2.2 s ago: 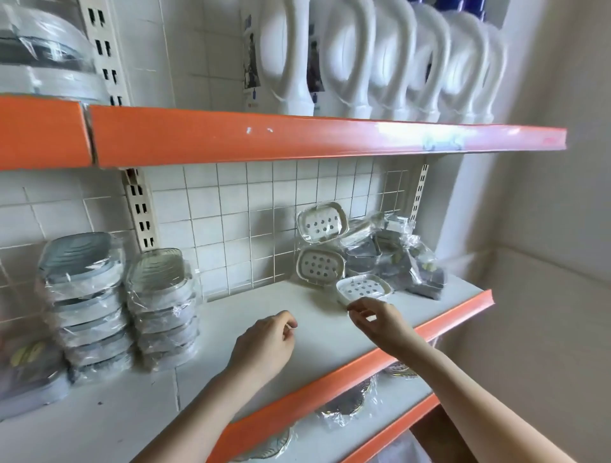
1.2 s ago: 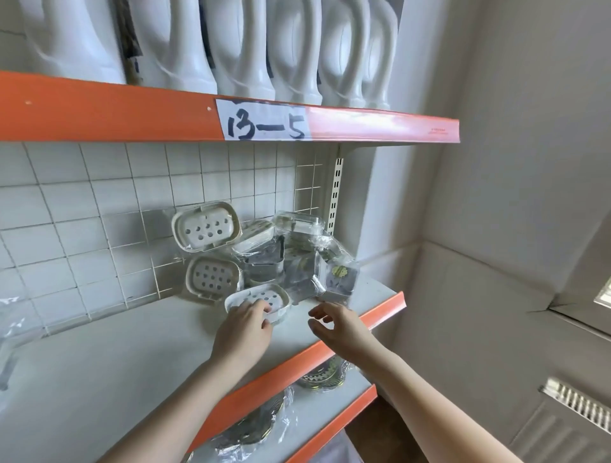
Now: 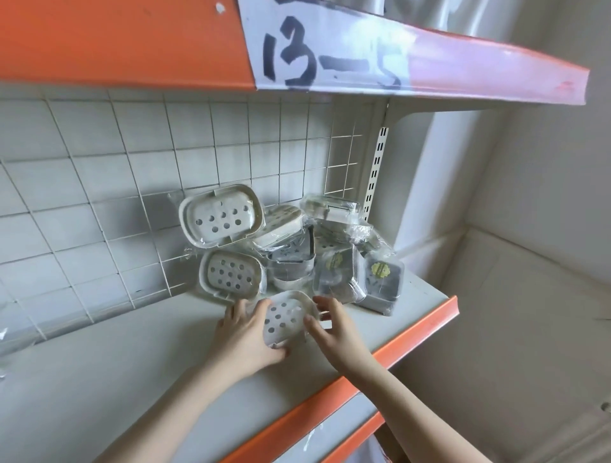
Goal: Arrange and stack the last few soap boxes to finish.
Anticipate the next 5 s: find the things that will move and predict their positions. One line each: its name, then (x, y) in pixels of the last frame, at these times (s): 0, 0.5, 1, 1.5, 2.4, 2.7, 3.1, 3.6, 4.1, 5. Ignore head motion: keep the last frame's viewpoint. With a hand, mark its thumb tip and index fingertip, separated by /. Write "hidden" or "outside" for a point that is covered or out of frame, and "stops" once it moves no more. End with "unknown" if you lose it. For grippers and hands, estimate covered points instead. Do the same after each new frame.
oval white soap box with clear green ribbed lid: (285, 318) (294, 317) (283, 335) (274, 345) (273, 343) (273, 343) (273, 343) (273, 344) (275, 340) (256, 354)
rectangular gray soap box with yellow label: (339, 274) (339, 274) (339, 274) (339, 274) (337, 280) (343, 282) (335, 313) (324, 317) (322, 318) (318, 322)
left hand: (289, 349)/(272, 298) (287, 313)/(283, 316) (245, 325)/(254, 324) (237, 330)/(245, 317) (331, 276)/(335, 289) (337, 279)/(335, 278) (322, 304)/(319, 290) (296, 342)/(293, 322) (299, 333)/(257, 310) (273, 357)/(231, 330)
right hand: (299, 315)/(310, 301) (303, 308)/(310, 289) (294, 324)/(298, 292) (296, 329)/(288, 310) (340, 276)/(356, 264) (355, 282)/(361, 264) (345, 302)/(353, 295) (304, 323)/(336, 306) (300, 316)/(325, 295) (297, 334)/(311, 294)

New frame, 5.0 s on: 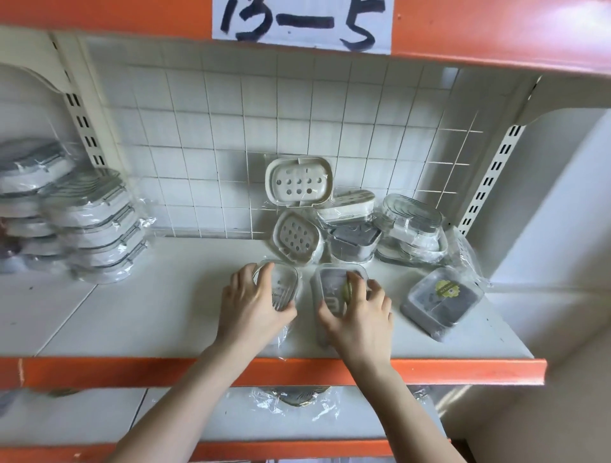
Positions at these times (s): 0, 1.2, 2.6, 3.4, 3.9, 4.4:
oval white soap box with clear green ribbed lid: (274, 296) outside outside outside outside (23, 176)
rectangular gray soap box with yellow label: (339, 299) (52, 306) (22, 310) stops
left hand: (290, 308)/(271, 274) (4, 337)/outside outside outside outside (22, 200)/(23, 170)
right hand: (318, 301)/(350, 276) (30, 313)/(99, 271) (2, 307)/(38, 289) outside outside/(15, 203) (13, 194)/(66, 181)

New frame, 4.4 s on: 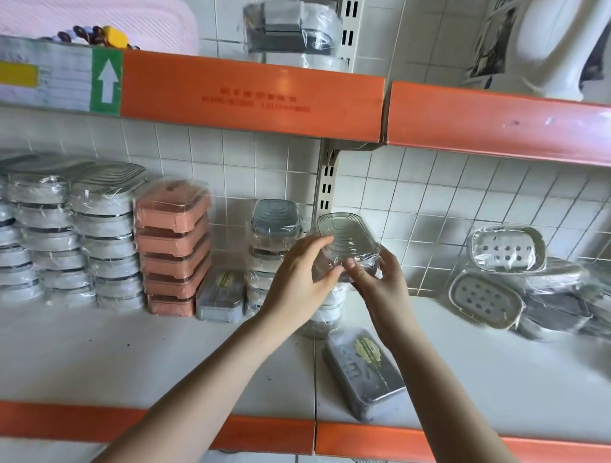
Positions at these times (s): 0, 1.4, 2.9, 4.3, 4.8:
oval white soap box with clear green ribbed lid: (346, 244) (335, 236) stops
rectangular gray soap box with yellow label: (365, 370) (365, 370) (330, 361) (217, 292) (222, 281)
left hand: (339, 265)/(333, 237) (299, 281)/(305, 263) (300, 366)/(307, 341) (198, 317)/(194, 278) (186, 299)/(186, 284)
right hand: (341, 261)/(353, 247) (362, 310)/(372, 298) (324, 374)/(342, 338) (217, 315)/(222, 293) (220, 305)/(224, 294)

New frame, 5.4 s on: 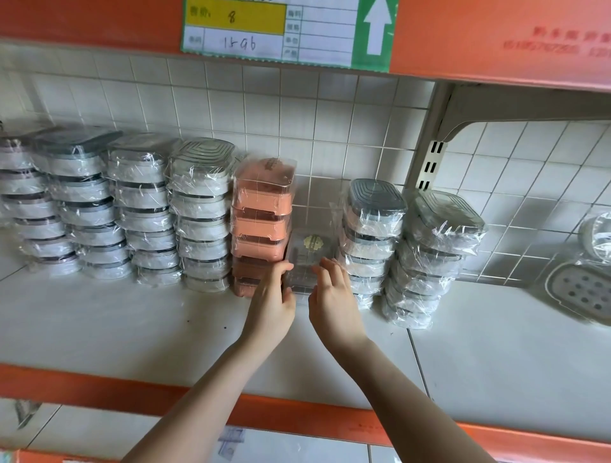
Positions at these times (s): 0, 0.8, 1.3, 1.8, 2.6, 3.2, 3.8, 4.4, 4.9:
left hand: (283, 291)/(289, 266) (328, 335)/(342, 333) (455, 345)/(462, 340) outside outside outside outside outside outside
right hand: (324, 294)/(316, 273) (371, 329)/(371, 316) (501, 358)/(502, 343) outside outside outside outside outside outside

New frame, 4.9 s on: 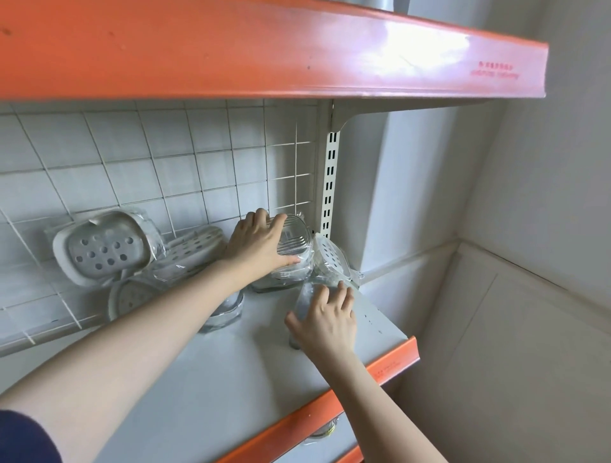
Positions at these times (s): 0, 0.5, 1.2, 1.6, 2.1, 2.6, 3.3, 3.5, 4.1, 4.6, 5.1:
oval white soap box with clear green ribbed lid: (287, 240) (277, 257) (172, 353) (92, 401) outside outside outside outside outside outside hidden
rectangular gray soap box with yellow label: (315, 310) (317, 324) (283, 339) (221, 359) (29, 453) outside outside outside outside stops
left hand: (299, 258)/(282, 213) (291, 272)/(264, 235) (185, 365)/(151, 336) (110, 412)/(73, 384) outside outside outside outside outside outside unknown
right hand: (289, 311)/(320, 294) (287, 329)/(328, 295) (259, 346)/(293, 316) (202, 379)/(235, 324) outside/(89, 381) outside outside outside outside outside unknown

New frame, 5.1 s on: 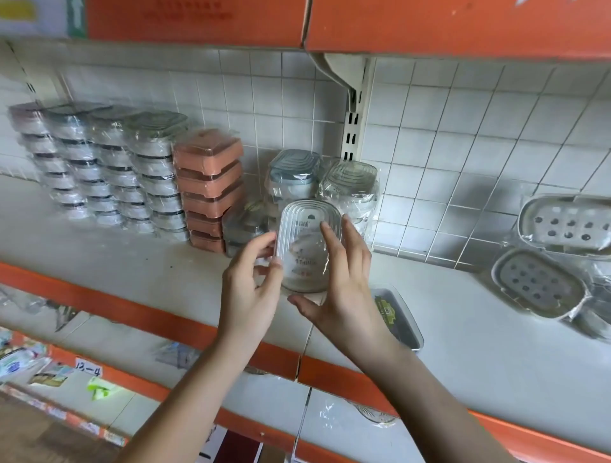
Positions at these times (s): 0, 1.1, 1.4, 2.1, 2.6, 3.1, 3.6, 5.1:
oval white soap box with clear green ribbed lid: (308, 245) (351, 161) stops
rectangular gray soap box with yellow label: (392, 320) (392, 320) (392, 320) (381, 325) (386, 321) (388, 316) (315, 296) (193, 207)
left hand: (279, 256)/(281, 230) (325, 171)/(327, 146) (330, 173)/(330, 152) (332, 287)/(345, 276) (345, 317)/(353, 297) (342, 317)/(351, 297) (264, 304)/(273, 289) (217, 260)/(211, 229)
right hand: (291, 294)/(322, 221) (348, 183)/(367, 150) (353, 184)/(369, 153) (370, 304)/(385, 282) (354, 337)/(385, 297) (353, 331)/(382, 307) (302, 322)/(335, 288) (198, 237)/(236, 212)

